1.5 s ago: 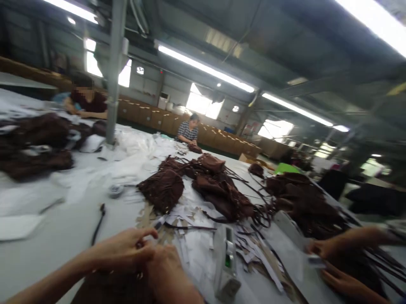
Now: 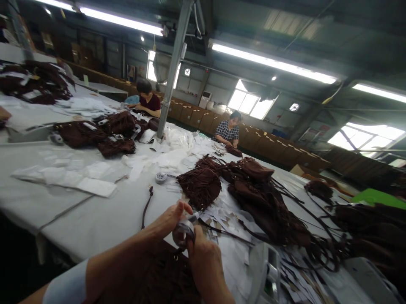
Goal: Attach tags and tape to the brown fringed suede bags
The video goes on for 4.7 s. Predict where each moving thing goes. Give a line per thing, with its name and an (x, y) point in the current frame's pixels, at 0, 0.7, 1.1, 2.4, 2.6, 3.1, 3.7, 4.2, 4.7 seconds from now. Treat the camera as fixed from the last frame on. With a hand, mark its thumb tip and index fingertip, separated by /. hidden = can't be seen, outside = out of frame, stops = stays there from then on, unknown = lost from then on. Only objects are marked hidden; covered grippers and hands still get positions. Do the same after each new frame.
long wrapped bag strap: (184, 232) (197, 204) (194, 196) (194, 196) (187, 187) (195, 200) (197, 210) (198, 215) (191, 210)
left hand: (188, 204)/(191, 212) (212, 197)/(206, 193) (206, 177)/(204, 176) (208, 177)/(203, 177) (180, 152)/(185, 163) (217, 185)/(210, 183) (215, 187)/(206, 190) (219, 205)/(211, 199) (202, 193)/(195, 192)
right hand: (191, 235)/(188, 235) (190, 213)/(197, 216) (189, 195)/(195, 198) (179, 201)/(190, 197) (185, 197)/(189, 202) (193, 204)/(196, 202) (193, 211)/(198, 210) (197, 214)/(200, 216) (206, 225)/(201, 222)

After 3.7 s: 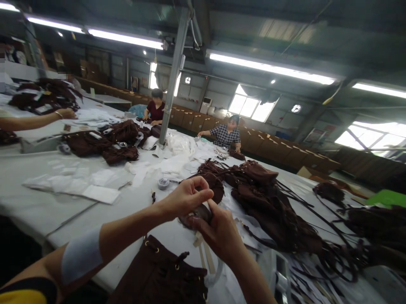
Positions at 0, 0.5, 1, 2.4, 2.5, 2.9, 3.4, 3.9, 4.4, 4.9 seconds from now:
long wrapped bag strap: (195, 215) (198, 220) (191, 216) (186, 242) (184, 235) (192, 231) (179, 254) (187, 254) (182, 264) (183, 268)
left hand: (211, 190)/(204, 194) (217, 208)/(210, 203) (202, 198)/(196, 197) (203, 225)/(198, 228) (201, 220)/(195, 223) (205, 216)/(200, 216) (195, 229)/(188, 230) (198, 229)/(194, 229) (186, 246)/(176, 253) (188, 248)/(182, 258)
right hand: (192, 215)/(197, 214) (197, 219)/(201, 221) (207, 230)/(203, 228) (206, 235)/(207, 229) (240, 224)/(233, 219) (202, 228)/(195, 228) (205, 256)/(195, 274) (189, 249)/(189, 246) (189, 259)/(189, 262) (188, 263)/(188, 264)

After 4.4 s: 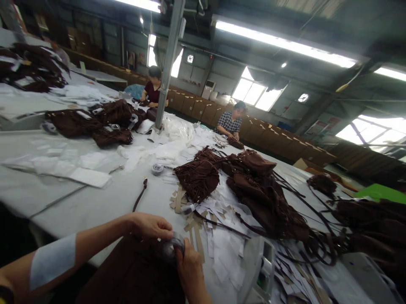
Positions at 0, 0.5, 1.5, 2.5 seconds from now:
long wrapped bag strap: (170, 248) (170, 252) (171, 228) (171, 232)
cardboard strip tag: hidden hidden (211, 258) (173, 260)
left hand: (174, 233)/(164, 239) (176, 235)/(170, 243) (175, 212)/(169, 223) (172, 221)/(169, 228)
right hand: (178, 244)/(178, 245) (177, 248)/(177, 248) (207, 242)/(204, 244) (175, 244)/(170, 245)

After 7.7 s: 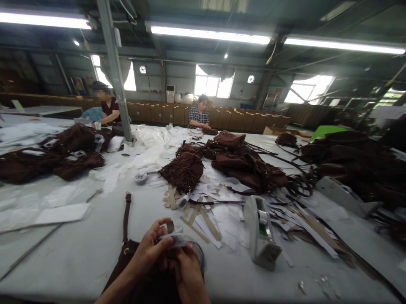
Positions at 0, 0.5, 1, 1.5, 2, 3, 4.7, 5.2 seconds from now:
long wrapped bag strap: (178, 244) (180, 241) (180, 241) (183, 237) (184, 234) (184, 226) (186, 235) (185, 234)
cardboard strip tag: (170, 230) (172, 226) (177, 226) (183, 225) (188, 231) (186, 223) (185, 228) (184, 232)
piece of clear tape: hidden hidden hidden hidden hidden hidden (268, 235) (264, 270)
left hand: (172, 235)/(171, 223) (176, 231)/(178, 234) (180, 233)/(179, 237) (179, 234)/(183, 238) (179, 221)/(181, 232) (179, 221)/(180, 223) (183, 225)/(179, 230) (183, 229)/(182, 231)
right hand: (173, 241)/(171, 245) (175, 239)/(175, 239) (186, 240)/(183, 236) (184, 228)/(188, 219) (180, 235)/(180, 225) (185, 217)/(183, 208) (272, 239)/(274, 244) (260, 265)/(264, 278)

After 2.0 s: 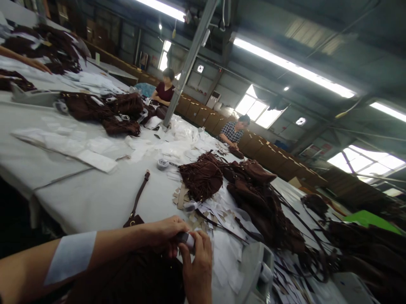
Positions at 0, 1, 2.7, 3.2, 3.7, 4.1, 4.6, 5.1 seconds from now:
long wrapped bag strap: (184, 241) (185, 230) (185, 241) (186, 240) (189, 245) (188, 244) (182, 240) (185, 247)
cardboard strip tag: (190, 241) (188, 230) (187, 236) (185, 239) (190, 245) (188, 242) (183, 237) (185, 235)
piece of clear tape: hidden hidden (270, 299) outside (193, 255) (191, 246) (186, 239) hidden
left hand: (191, 229)/(188, 240) (188, 227)/(187, 229) (190, 233)/(183, 235) (190, 238)/(186, 238) (190, 246)/(188, 244) (194, 239)/(187, 243) (190, 226)/(183, 235) (192, 229)/(185, 231)
right hand: (186, 242)/(190, 233) (194, 226)/(194, 216) outside outside (193, 247)/(187, 254) (192, 242)/(185, 257) (187, 242)/(181, 254) (185, 245)/(193, 227)

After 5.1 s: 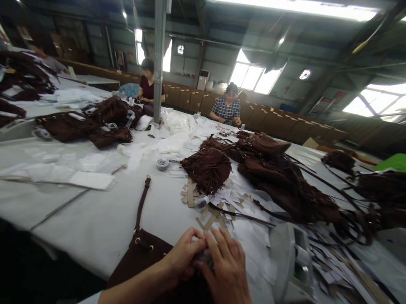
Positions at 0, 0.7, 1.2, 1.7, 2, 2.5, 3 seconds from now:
brown fringed suede bag: (146, 269) (146, 269) (146, 269) (152, 282) (156, 291) (155, 289) (157, 287)
long wrapped bag strap: (203, 256) (201, 242) stops
short brown buckle strap: (142, 203) (141, 208) (139, 201) (171, 225) (203, 249) (206, 273) (207, 263)
white tissue sheet: hidden (251, 243) (251, 243) (254, 255) (241, 272) (226, 287) (226, 273)
left hand: (206, 236)/(199, 238) (160, 183)/(148, 179) (153, 179)/(152, 178) unknown
right hand: (201, 257)/(205, 234) (253, 246)/(250, 251) (255, 255)/(260, 257) (271, 260)/(265, 258) (254, 273)/(252, 267) (243, 282)/(224, 293) (247, 279)/(239, 273)

